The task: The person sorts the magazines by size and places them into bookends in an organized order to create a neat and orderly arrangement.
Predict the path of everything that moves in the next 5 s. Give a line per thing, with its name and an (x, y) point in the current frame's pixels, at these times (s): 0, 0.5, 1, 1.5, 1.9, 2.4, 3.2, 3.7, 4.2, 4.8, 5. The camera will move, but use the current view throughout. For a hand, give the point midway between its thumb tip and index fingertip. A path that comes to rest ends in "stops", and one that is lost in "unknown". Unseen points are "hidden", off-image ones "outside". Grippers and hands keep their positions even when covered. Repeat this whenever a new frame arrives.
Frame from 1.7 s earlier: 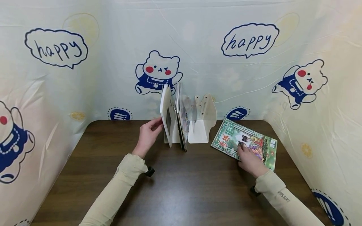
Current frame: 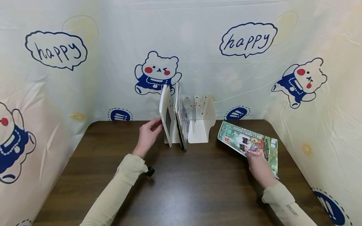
green-covered magazine with blue back: (249, 145) (249, 144) (245, 133) (250, 132) (254, 133) (250, 133) (235, 131) (223, 124) (225, 118) (224, 114) (222, 111)
right hand: (244, 160) (247, 160) (251, 156) (256, 153) (259, 153) (259, 155) (245, 155) (233, 145) (234, 134) (231, 128) (227, 126)

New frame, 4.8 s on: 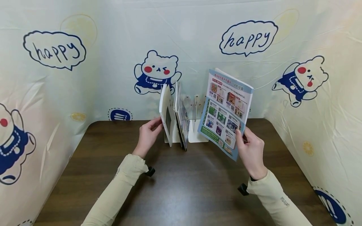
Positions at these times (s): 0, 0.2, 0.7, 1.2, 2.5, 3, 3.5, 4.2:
green-covered magazine with blue back: (225, 114) (222, 111) (214, 107) (204, 108) (200, 113) (203, 113) (197, 113) (197, 114)
right hand: (231, 128) (228, 125) (215, 121) (204, 122) (195, 139) stops

